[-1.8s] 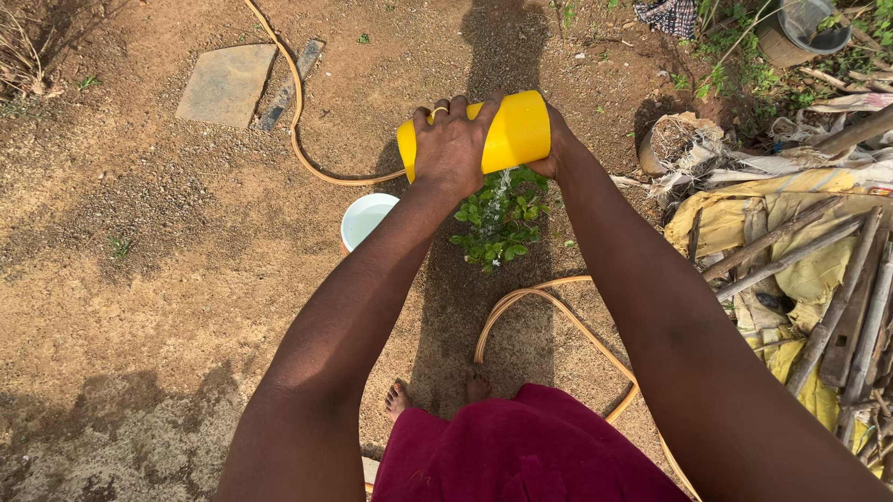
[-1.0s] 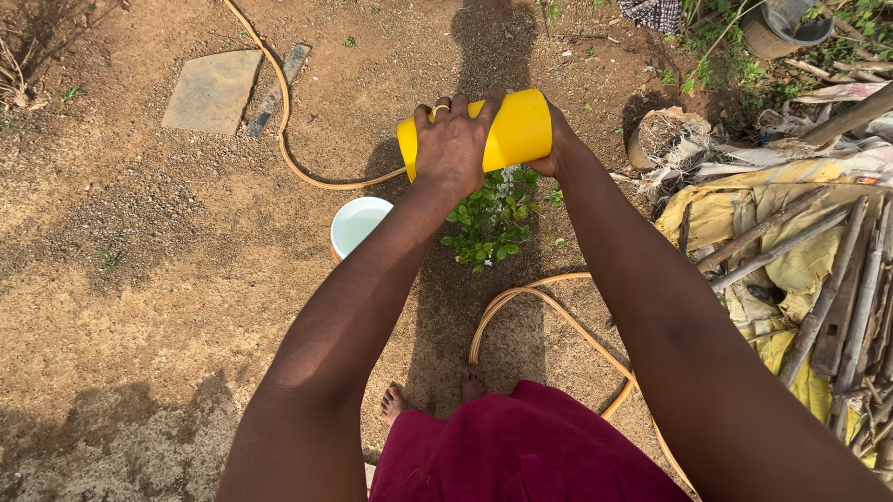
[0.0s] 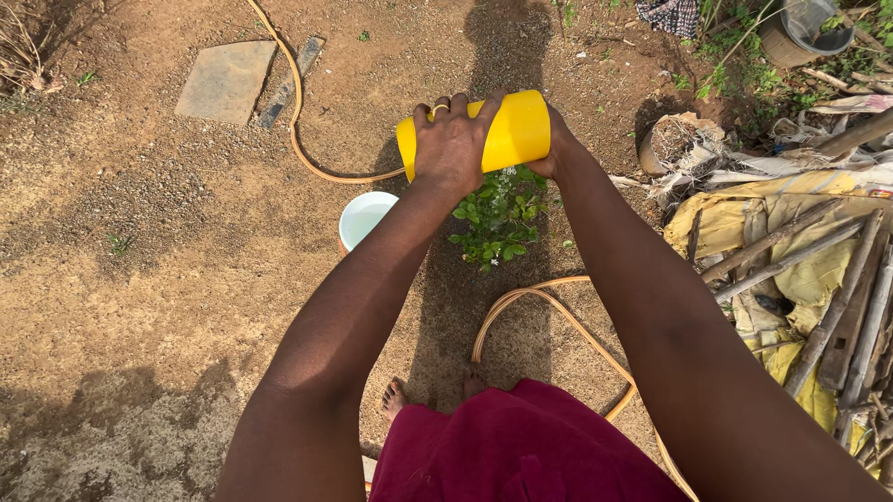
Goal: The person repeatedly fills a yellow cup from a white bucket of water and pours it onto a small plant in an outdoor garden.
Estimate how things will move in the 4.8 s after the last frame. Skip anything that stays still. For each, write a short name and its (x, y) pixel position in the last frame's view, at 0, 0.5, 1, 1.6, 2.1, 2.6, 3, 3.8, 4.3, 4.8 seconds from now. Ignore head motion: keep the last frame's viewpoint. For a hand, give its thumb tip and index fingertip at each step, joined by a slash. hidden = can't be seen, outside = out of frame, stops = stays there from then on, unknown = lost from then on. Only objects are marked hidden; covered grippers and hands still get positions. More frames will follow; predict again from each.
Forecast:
yellow plastic cup: (474, 137) (475, 137) (487, 133) (514, 125) (533, 129) (543, 135) (535, 141) (509, 146) (487, 150) (483, 156)
left hand: (469, 172)/(498, 89) (468, 170)/(499, 90) (477, 168)/(514, 87) (505, 167)/(544, 79) (523, 172)/(566, 83) (535, 180)/(577, 93) (527, 177)/(570, 95) (504, 176)/(541, 101) (479, 177)/(518, 105) (474, 187)/(510, 112)
right hand: (526, 98)/(506, 105) (525, 96)/(505, 105) (537, 97)/(516, 103) (566, 95)/(548, 96) (585, 100)/(562, 102) (593, 105)/(573, 107) (585, 111)/(564, 115) (555, 117)/(536, 122) (533, 119)/(509, 125) (527, 123)/(503, 128)

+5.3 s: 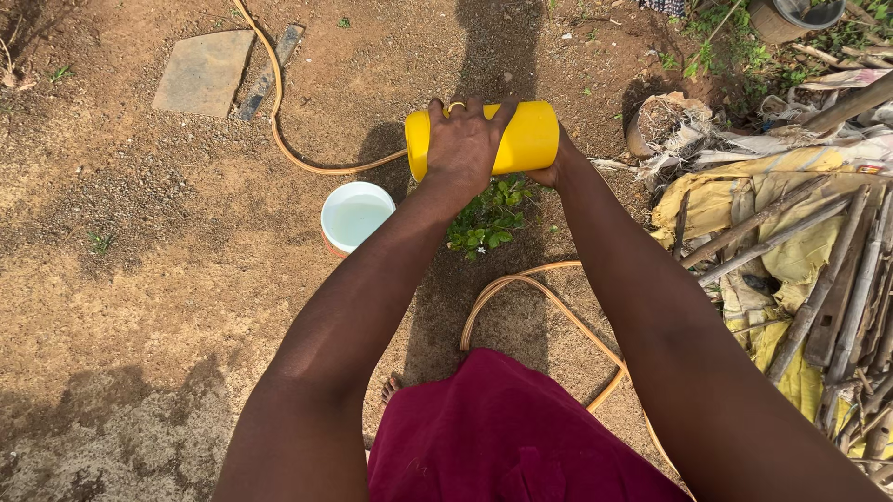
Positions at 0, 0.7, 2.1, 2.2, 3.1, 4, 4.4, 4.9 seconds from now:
yellow plastic cup: (483, 141) (485, 144) (346, 122) (333, 129) (370, 270) (368, 286) stops
left hand: (479, 174)/(513, 96) (482, 169)/(517, 99) (351, 166)/(328, 100) (337, 170)/(318, 97) (328, 286)/(317, 245) (368, 318)/(335, 288) (365, 325)/(335, 292) (364, 326)/(334, 294)
right hand: (526, 107)/(505, 114) (533, 110)/(504, 119) (349, 145)/(361, 116) (351, 163)/(362, 155) (366, 287)/(377, 287) (374, 287)/(389, 292) stops

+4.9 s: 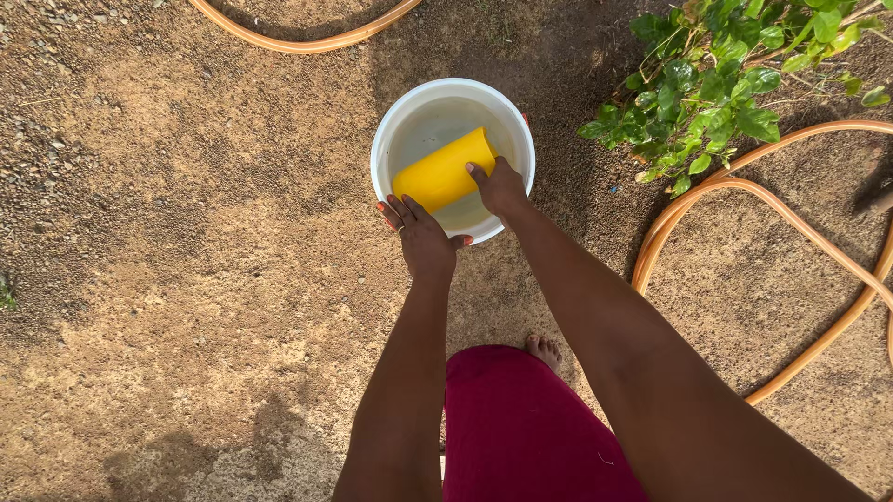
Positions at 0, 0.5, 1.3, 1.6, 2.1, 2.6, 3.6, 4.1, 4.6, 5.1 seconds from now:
yellow plastic cup: (444, 170) (450, 173) (506, 223) (623, 298) hidden hidden hidden hidden hidden hidden
left hand: (474, 243)/(400, 199) (471, 241)/(399, 197) (420, 314)/(357, 239) (477, 332)/(395, 196) unknown
right hand: (469, 167)/(490, 165) (471, 167)/(491, 170) (512, 264)/(527, 235) (632, 360)/(659, 284) unknown

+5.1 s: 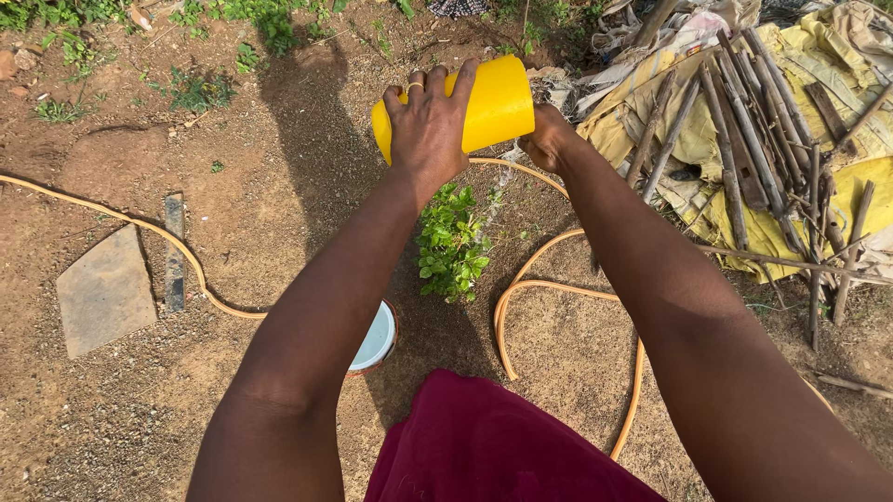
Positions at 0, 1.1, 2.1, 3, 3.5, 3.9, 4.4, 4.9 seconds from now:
yellow plastic cup: (453, 112) (417, 115) (399, 122) (391, 128) stops
left hand: (455, 163)/(468, 62) (428, 169)/(429, 63) (411, 174)/(408, 70) (399, 172)/(402, 77) (397, 170)/(403, 77) (395, 167)/(403, 76) stops
right hand: (510, 107)/(506, 116) (480, 109)/(476, 118) (460, 115)/(457, 125) (454, 126)/(450, 131) stops

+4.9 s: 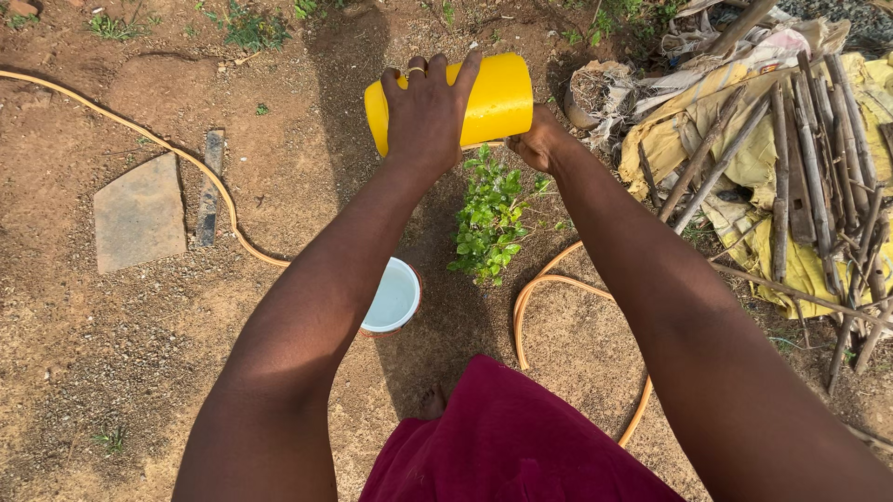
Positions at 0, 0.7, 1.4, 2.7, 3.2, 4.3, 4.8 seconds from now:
yellow plastic cup: (449, 105) (452, 106) (451, 106) (450, 113) (449, 118) (459, 117) (470, 116)
left hand: (444, 138)/(472, 50) (449, 146)/(475, 54) (446, 142)/(475, 54) (449, 150)/(476, 60) (444, 146)/(475, 64) (449, 153)/(486, 69) (459, 146)/(500, 66)
right hand: (502, 109)/(496, 113) (504, 111)/(495, 113) (502, 111)/(497, 115) (496, 118)/(492, 119) (496, 121)/(491, 125) (506, 123)/(501, 127) (514, 125)/(510, 128)

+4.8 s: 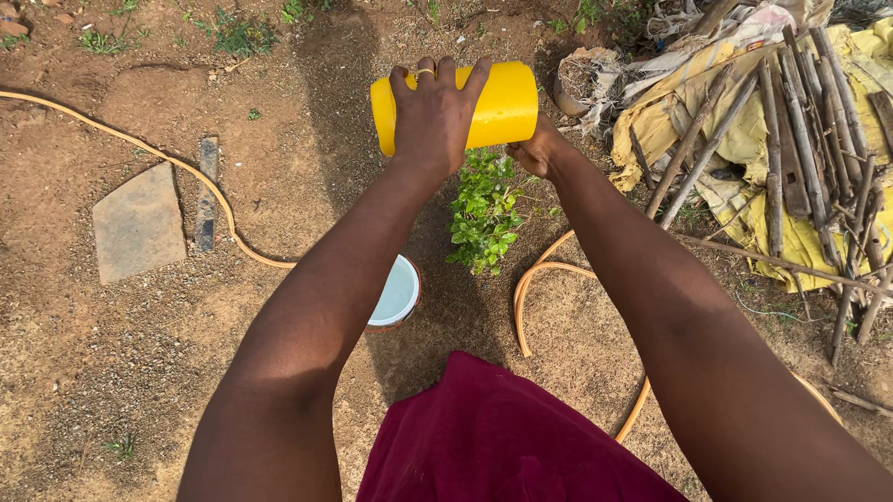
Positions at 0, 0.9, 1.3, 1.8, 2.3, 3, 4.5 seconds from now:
yellow plastic cup: (455, 109) (456, 103) (458, 104) (459, 102) (457, 100) (459, 102) (442, 135)
left hand: (446, 139)/(482, 56) (450, 132)/(484, 49) (453, 133)/(487, 49) (455, 135)/(490, 50) (451, 134)/(489, 49) (455, 132)/(491, 50) (441, 165)/(460, 85)

